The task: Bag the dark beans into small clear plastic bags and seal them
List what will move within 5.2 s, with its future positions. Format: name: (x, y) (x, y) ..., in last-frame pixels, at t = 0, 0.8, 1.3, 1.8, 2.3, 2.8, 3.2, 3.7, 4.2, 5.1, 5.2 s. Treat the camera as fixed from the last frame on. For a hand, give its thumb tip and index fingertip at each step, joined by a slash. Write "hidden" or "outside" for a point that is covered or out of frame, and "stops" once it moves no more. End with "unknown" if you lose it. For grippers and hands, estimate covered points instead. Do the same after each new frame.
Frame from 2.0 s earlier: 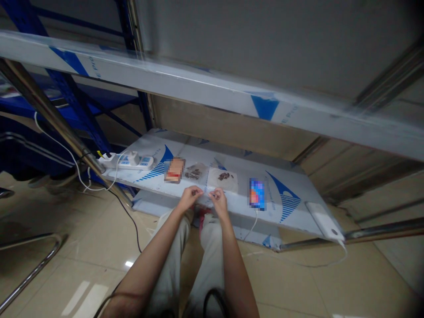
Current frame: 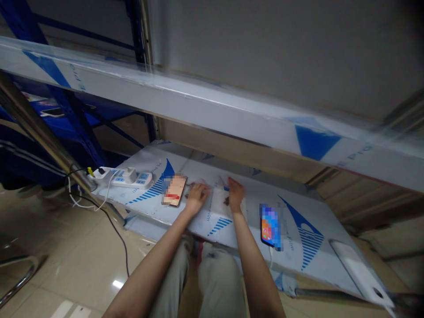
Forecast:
small clear plastic bag: (224, 184) (208, 233) (209, 232) (211, 233) (217, 232) (219, 228) (222, 226) (221, 212) (223, 208) stops
left hand: (207, 193)/(209, 190) (210, 231)/(209, 233) (211, 231)/(213, 234) (206, 231)/(206, 234) (219, 242)/(223, 220) (220, 235)/(225, 216) (224, 229)/(227, 213) (226, 217)/(223, 202) (228, 213)/(227, 202) stops
right hand: (230, 182)/(229, 179) (209, 229)/(208, 223) (213, 227)/(209, 222) (215, 227)/(212, 227) (220, 227)/(217, 225) (220, 228)/(218, 227) (225, 224)/(222, 222) (244, 214)/(243, 208) (240, 199)/(240, 199) (230, 202)/(228, 202) (227, 204)/(225, 204)

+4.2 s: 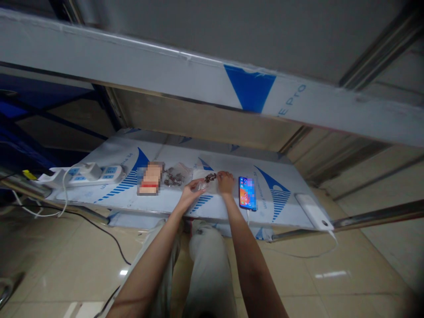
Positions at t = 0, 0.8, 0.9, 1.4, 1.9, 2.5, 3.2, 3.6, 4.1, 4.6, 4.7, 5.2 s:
right hand: (218, 176)/(219, 175) (207, 180)/(206, 180) (204, 182)/(203, 182) (222, 179)/(220, 177) (224, 185)/(220, 183) (205, 186)/(203, 184) (213, 184)/(214, 183) (214, 184)/(214, 183) (205, 182)/(205, 183) (213, 182)/(211, 177) (211, 182)/(208, 179) (210, 180)/(210, 177)

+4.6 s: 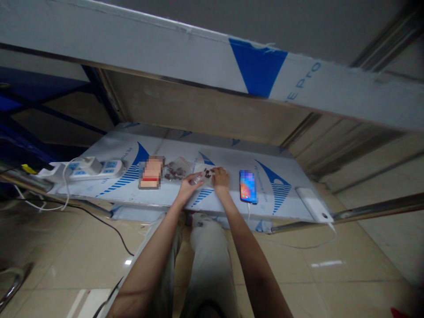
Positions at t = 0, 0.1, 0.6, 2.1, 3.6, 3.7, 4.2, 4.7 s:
small clear plastic bag: (197, 180) (197, 180) (196, 180) (195, 180) (192, 195) (190, 197) (185, 208) (186, 210)
left hand: (203, 182)/(202, 174) (204, 182)/(202, 174) (203, 182)/(201, 174) (201, 181)/(200, 174) (190, 191)/(191, 189) (188, 193)/(188, 192) (179, 202)/(182, 201) (181, 203)/(182, 202)
right hand: (214, 175)/(211, 171) (212, 175)/(209, 173) (211, 173)/(211, 171) (205, 174)/(206, 174) (197, 193)/(196, 192) (196, 195)/(195, 193) (193, 203)/(193, 198) (193, 204)/(197, 199)

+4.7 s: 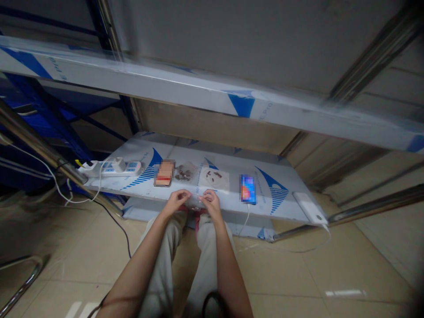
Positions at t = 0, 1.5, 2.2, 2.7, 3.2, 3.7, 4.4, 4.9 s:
small clear plastic bag: (194, 202) (194, 204) (195, 204) (192, 207) (192, 206) (196, 197) (187, 169) (188, 166)
left hand: (190, 196)/(191, 197) (193, 197)/(192, 198) (193, 200)/(192, 201) (191, 201)/(192, 202) (192, 200)/(192, 200) (194, 199)/(195, 202) (182, 171)/(180, 168) (189, 168)/(188, 163)
right hand: (200, 198)/(203, 194) (198, 198)/(197, 199) (198, 201)/(198, 201) (195, 201)/(195, 200) (192, 199)/(193, 202) (200, 186)/(198, 186) (211, 161)/(209, 156) (211, 160)/(211, 162)

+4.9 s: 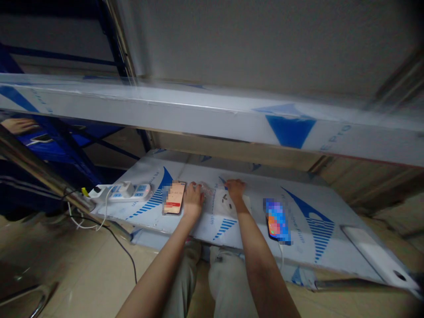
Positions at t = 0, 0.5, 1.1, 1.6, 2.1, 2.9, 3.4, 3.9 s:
small clear plastic bag: (226, 184) (212, 229) (208, 239) (217, 242) (215, 240) (218, 243) (223, 240) (224, 231)
left hand: (202, 194)/(201, 188) (210, 227)/(212, 228) (210, 237)/(209, 238) (218, 242)/(219, 244) (214, 237)/(215, 241) (225, 254)/(227, 229) (228, 254)/(230, 230) (230, 240)/(227, 220)
right hand: (228, 182)/(227, 184) (214, 230)/(210, 225) (209, 236)/(208, 227) (217, 235)/(214, 231) (217, 234)/(212, 233) (221, 236)/(219, 232) (223, 233)/(221, 230) (229, 226)/(224, 222)

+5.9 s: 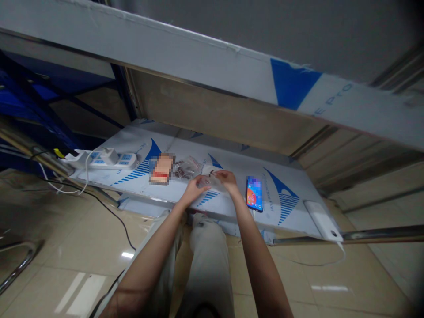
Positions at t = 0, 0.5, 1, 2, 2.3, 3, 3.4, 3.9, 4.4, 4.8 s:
small clear plastic bag: (203, 183) (203, 181) (202, 180) (202, 181) (201, 181) (201, 182) (200, 181) (198, 180) (198, 184) (195, 194)
left hand: (210, 186)/(208, 178) (209, 184)/(209, 178) (209, 182)/(208, 176) (209, 183)/(208, 177) (208, 182)/(207, 176) (206, 183)/(206, 178) (205, 183)/(205, 178) (204, 181)/(204, 176) (197, 178)/(202, 183) (192, 188)/(193, 188)
right hand: (215, 174)/(213, 175) (223, 177)/(223, 177) (213, 174)/(211, 174) (211, 174)/(209, 174) (211, 174)/(212, 175) (211, 172)/(208, 173) (213, 173)/(213, 172) (213, 168)/(211, 167) (203, 182)/(201, 181) (201, 191)/(200, 189)

